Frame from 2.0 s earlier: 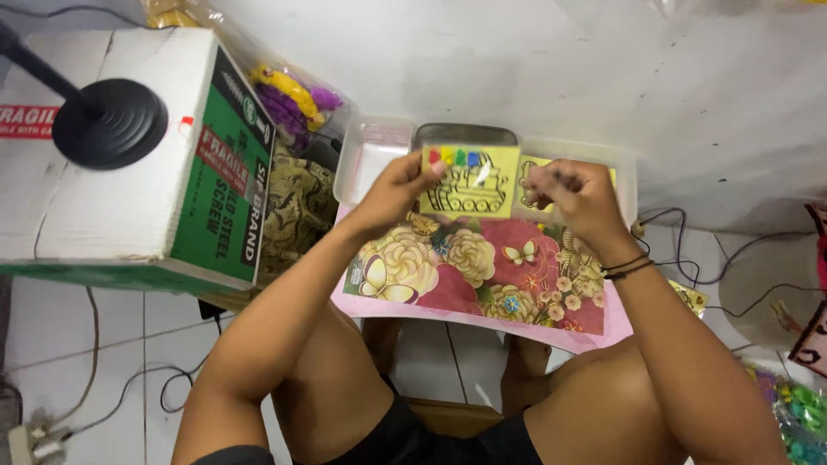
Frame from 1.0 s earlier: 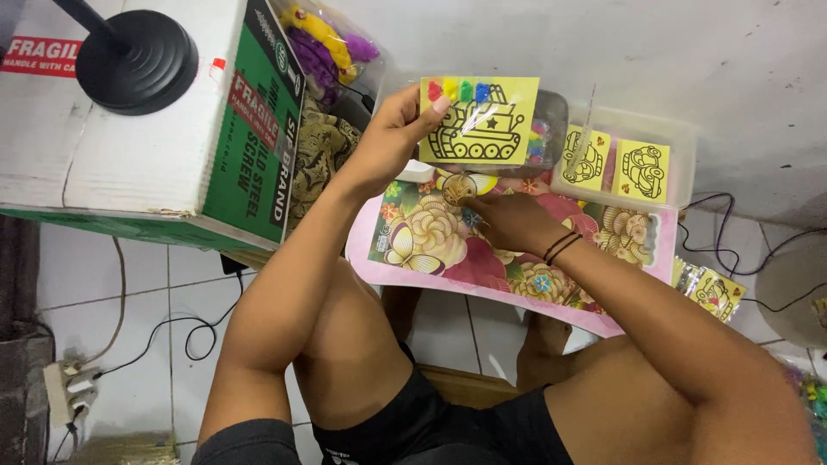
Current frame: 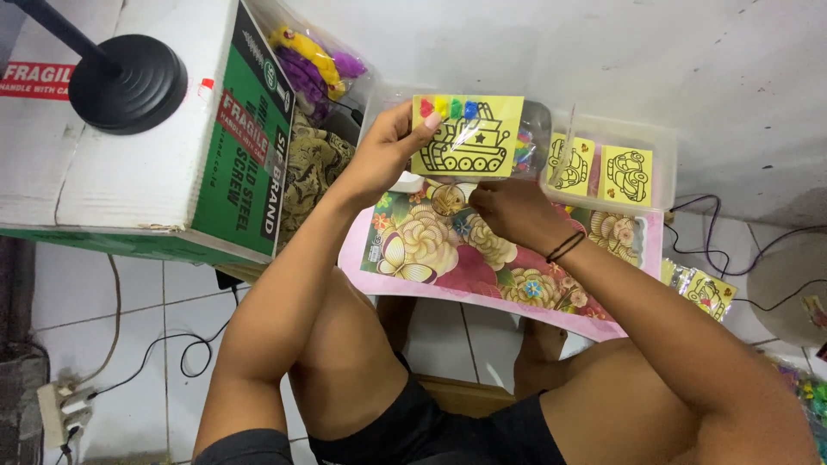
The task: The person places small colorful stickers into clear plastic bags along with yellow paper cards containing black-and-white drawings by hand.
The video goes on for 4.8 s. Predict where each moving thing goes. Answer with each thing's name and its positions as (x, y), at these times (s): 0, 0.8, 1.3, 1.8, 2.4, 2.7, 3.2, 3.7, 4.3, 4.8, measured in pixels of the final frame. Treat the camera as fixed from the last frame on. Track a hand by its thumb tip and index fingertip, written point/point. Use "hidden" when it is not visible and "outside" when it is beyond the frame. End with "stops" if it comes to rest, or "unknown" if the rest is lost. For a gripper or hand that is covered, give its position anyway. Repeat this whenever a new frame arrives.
clear plastic bag with yellow tank card and colorful strip: (469, 136) (486, 157) (525, 190) (526, 187) (525, 181) (524, 183) (525, 188) (525, 187) (525, 184) (510, 166)
small thin stick: hidden (556, 167) (553, 195) hidden hidden hidden hidden hidden hidden hidden
left hand: (435, 118)/(451, 119) (453, 138)/(468, 140) (490, 174)/(500, 172) (510, 206)/(508, 173) (508, 204)/(507, 165) (508, 206)/(507, 167) (507, 204)/(507, 169) (505, 203)/(509, 171) (503, 200)/(508, 169) (490, 175)/(493, 153)
right hand: (481, 208)/(474, 203) (593, 167)/(596, 158) (564, 206)/(569, 193) (560, 200)/(565, 194) (577, 184)/(572, 181) (576, 197)/(573, 161) (566, 197)/(554, 196) (572, 203)/(557, 203) (570, 198)/(547, 202) (656, 143)/(577, 167)

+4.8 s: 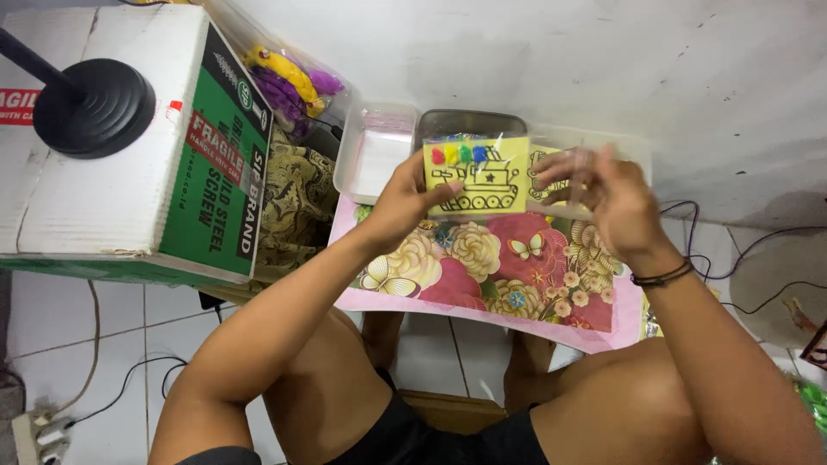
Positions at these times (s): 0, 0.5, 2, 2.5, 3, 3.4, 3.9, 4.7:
clear plastic bag with yellow tank card and colorful strip: (478, 176) (468, 165) (512, 202) (500, 209) stops
left hand: (459, 186)/(461, 164) (448, 176)/(449, 153) (468, 176)/(452, 129) (468, 176)/(454, 160) (473, 180)/(479, 160) (470, 181)/(477, 166) (471, 183)/(475, 168) (470, 173)/(477, 155)
right hand: (614, 149)/(543, 174) (516, 203)/(519, 191) (545, 188)/(550, 186) (534, 197)/(539, 182) (536, 190)/(536, 159) (535, 192)/(538, 164) (539, 190)/(542, 163) (536, 187)/(544, 148)

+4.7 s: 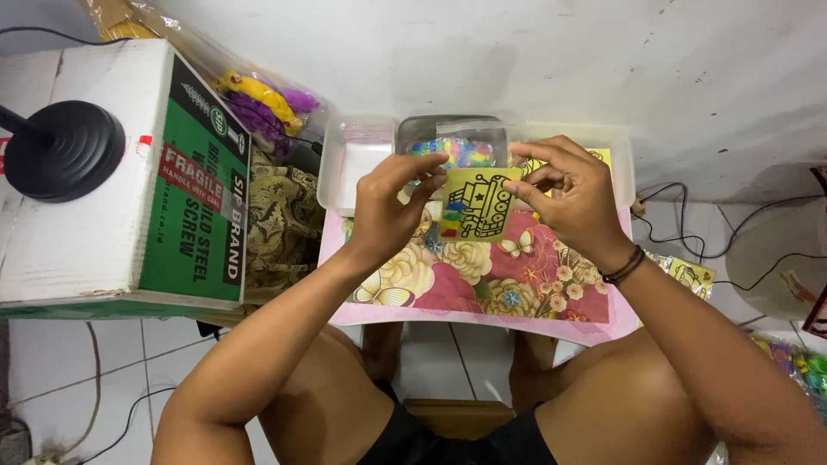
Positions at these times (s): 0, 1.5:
left hand: (443, 174)/(447, 156) (441, 187)/(449, 183)
right hand: (509, 182)/(513, 143) (504, 191)/(505, 181)

